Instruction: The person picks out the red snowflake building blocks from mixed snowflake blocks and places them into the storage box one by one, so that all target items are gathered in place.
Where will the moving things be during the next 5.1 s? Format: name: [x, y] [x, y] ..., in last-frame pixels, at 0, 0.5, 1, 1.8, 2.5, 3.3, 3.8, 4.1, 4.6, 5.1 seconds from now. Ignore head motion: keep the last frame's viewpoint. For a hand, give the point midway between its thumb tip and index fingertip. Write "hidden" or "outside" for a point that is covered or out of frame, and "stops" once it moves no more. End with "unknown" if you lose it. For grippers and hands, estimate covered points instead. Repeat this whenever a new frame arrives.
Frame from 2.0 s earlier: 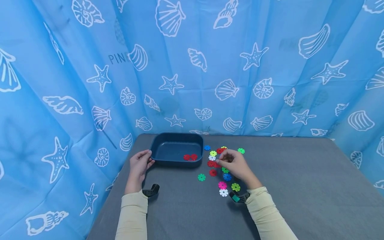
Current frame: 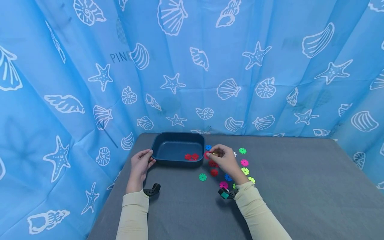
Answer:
red snowflake block: [207, 156] [204, 155] [201, 155] [198, 156] stops
right hand: [212, 154] [209, 153] [207, 153] [209, 153] [218, 151] [222, 155] [220, 161] stops

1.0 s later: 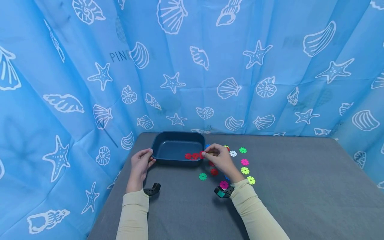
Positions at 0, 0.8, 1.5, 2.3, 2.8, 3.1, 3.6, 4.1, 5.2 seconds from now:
right hand: [207, 153] [209, 153] [218, 151] [223, 155] [221, 161] stops

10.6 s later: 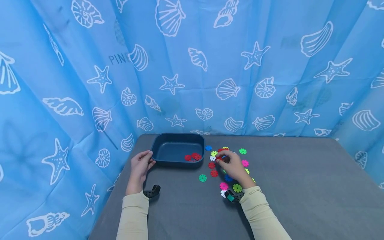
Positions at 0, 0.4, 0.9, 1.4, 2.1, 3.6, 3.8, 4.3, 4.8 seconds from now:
red snowflake block: [220, 158] [219, 157] [218, 155] [217, 153] [215, 151] [205, 149] [204, 149] [202, 148] [196, 155]
right hand: [220, 159] [220, 158] [219, 155] [218, 154] [216, 152] [206, 150] [205, 150] [203, 150] [200, 148]

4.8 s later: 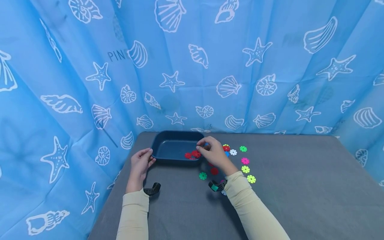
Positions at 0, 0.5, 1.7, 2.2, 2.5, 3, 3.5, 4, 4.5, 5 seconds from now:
right hand: [201, 146] [202, 146] [212, 152] [214, 156] [214, 157] [215, 160] stops

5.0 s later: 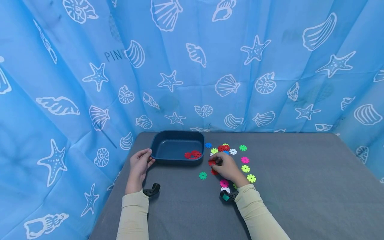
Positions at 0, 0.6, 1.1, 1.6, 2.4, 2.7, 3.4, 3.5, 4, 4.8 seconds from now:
red snowflake block: [212, 163] [212, 163] [213, 163] [213, 163] [213, 163] [213, 162] [213, 160] [213, 159] [212, 155] [208, 151]
right hand: [214, 163] [214, 162] [214, 162] [215, 162] [215, 163] [215, 163] [215, 160] [215, 160] [214, 156] [209, 151]

